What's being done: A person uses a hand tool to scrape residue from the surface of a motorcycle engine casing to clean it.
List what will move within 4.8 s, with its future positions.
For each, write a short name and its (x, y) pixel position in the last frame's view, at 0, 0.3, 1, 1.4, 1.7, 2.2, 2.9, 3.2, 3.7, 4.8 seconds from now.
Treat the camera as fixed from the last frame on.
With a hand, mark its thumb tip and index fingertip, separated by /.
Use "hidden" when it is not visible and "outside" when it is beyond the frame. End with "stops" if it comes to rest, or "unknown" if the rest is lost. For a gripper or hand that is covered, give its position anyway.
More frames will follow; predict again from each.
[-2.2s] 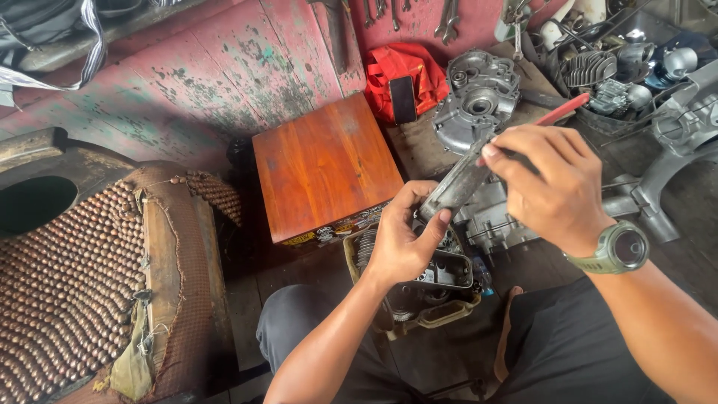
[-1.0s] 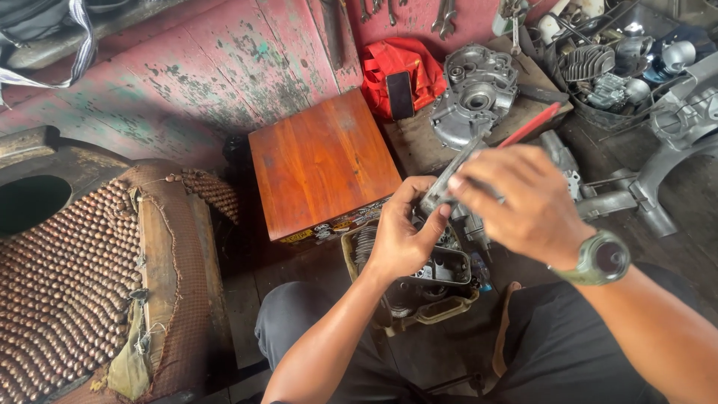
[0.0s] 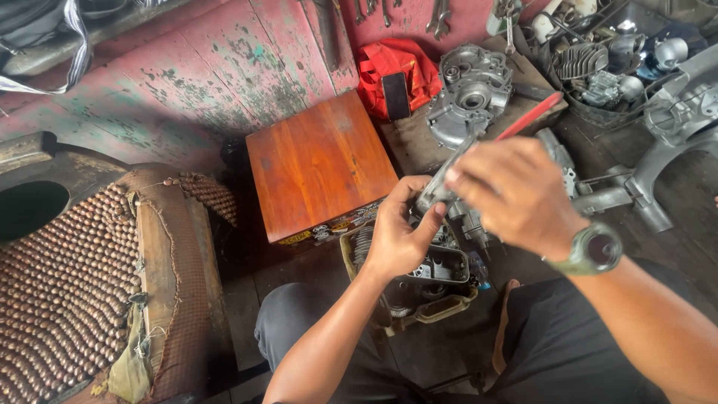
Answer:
red-handled scraping tool: (516, 129) (504, 140) (516, 121) (524, 118) (526, 117) (495, 141) (498, 140) (501, 138) (521, 127) (524, 119)
right hand: (460, 177)/(450, 175) (451, 188)/(445, 191) (466, 162)/(462, 168) (474, 161)/(465, 167) (479, 154)/(469, 161) (447, 188)/(438, 196) (455, 178)/(450, 188) (455, 179)/(447, 190) (475, 160)/(469, 171) (479, 156)/(472, 166)

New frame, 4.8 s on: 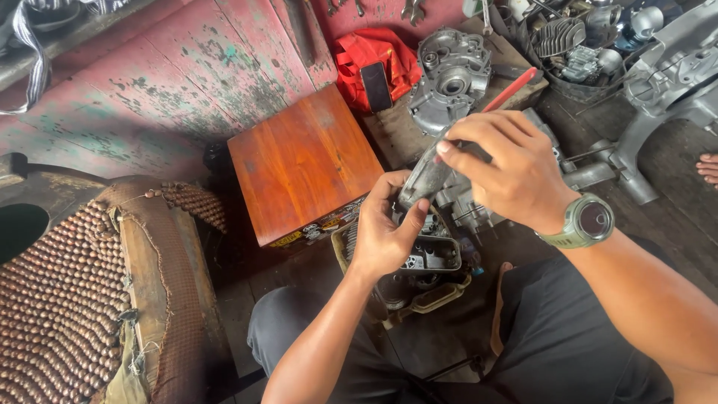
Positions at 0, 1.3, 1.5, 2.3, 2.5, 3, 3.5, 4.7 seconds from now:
round grey metal engine cover: (427, 174) (425, 157) (424, 156) (393, 159) (395, 159) (399, 159) stops
red-handled scraping tool: (495, 104) (484, 94) (500, 91) (500, 127) (495, 137) (476, 158) (498, 132) (466, 114)
left hand: (427, 200)/(421, 183) (406, 197)/(403, 183) (393, 189)/(398, 179) (348, 187)/(355, 185) (350, 186)/(357, 189) (359, 185)/(370, 181) (356, 189)/(364, 192) (350, 183)/(373, 166)
right hand: (453, 145)/(447, 156) (496, 91)/(495, 96) (518, 99)/(510, 84) (470, 125)/(465, 116) (453, 141)/(455, 145) (415, 178)/(438, 187) (461, 138)/(459, 131) (475, 121)/(476, 107)

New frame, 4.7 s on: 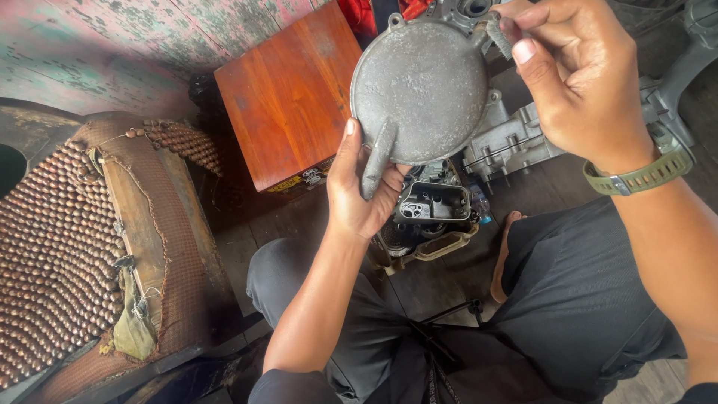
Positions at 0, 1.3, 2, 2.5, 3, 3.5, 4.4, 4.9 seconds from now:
round grey metal engine cover: (418, 91) (401, 94) (399, 94) (398, 96) (388, 95) (380, 88) (393, 99) (389, 98)
red-handled scraping tool: (509, 31) (532, 83) (539, 72) (497, 108) (499, 104) (481, 130) (502, 109) (507, 72)
left hand: (354, 125)/(382, 103) (345, 123)/(367, 100) (343, 126)/(365, 105) (344, 126)/(372, 105) (338, 129)/(369, 105) (332, 132)/(365, 109) (351, 117)/(376, 111) (380, 124)/(376, 125)
right hand: (521, 43)/(525, 22) (452, 131)/(459, 139) (469, 95)/(489, 117) (430, 140)/(433, 151) (435, 122)/(442, 134) (399, 154)/(411, 158) (421, 146)/(421, 151) (434, 121)/(427, 137)

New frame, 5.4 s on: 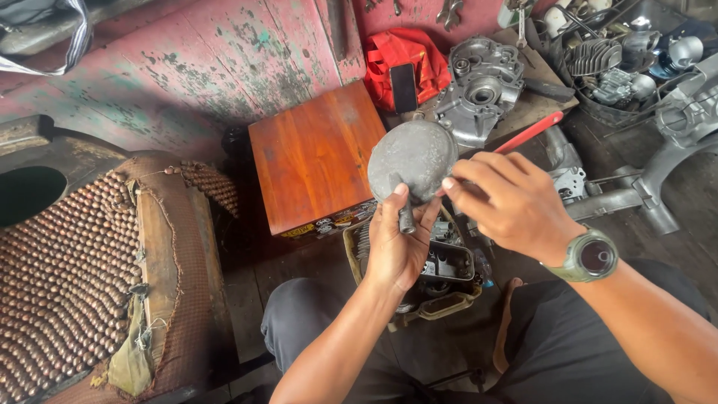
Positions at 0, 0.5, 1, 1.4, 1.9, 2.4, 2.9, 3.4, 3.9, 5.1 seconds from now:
red-handled scraping tool: (501, 150) (493, 150) (484, 156) (499, 144) (493, 156) (527, 135) (499, 155) (505, 155) (518, 143) (518, 147)
left hand: (404, 177)/(406, 186) (399, 178)/(406, 177) (401, 187)/(405, 183) (395, 180)/(407, 171) (400, 186)/(404, 179) (404, 191)/(404, 165) (407, 190)/(412, 173) (401, 192)/(403, 170) (401, 185)/(409, 167) (403, 182)/(410, 171)
right hand: (461, 183)/(452, 187) (449, 188)/(443, 193) (445, 200)/(434, 203) (450, 186)/(448, 188) (433, 198)/(437, 197) (466, 160)/(473, 169) (442, 201)/(438, 194) (449, 192)/(442, 199) (465, 171)/(458, 177) (456, 174)/(455, 182)

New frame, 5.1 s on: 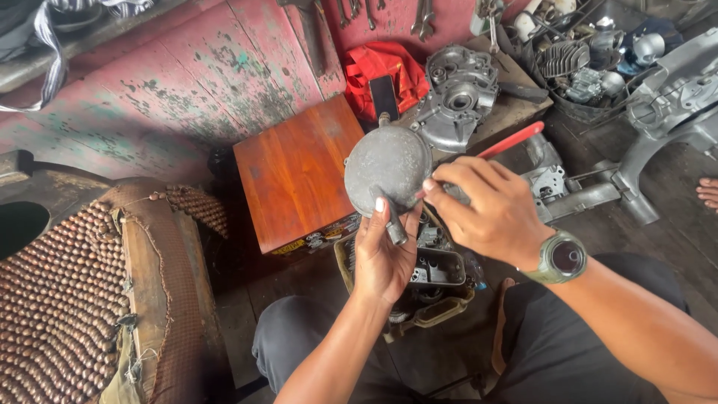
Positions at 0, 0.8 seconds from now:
red-handled scraping tool: (486, 155) (476, 182)
right hand: (431, 185)/(430, 193) (421, 199)/(422, 208)

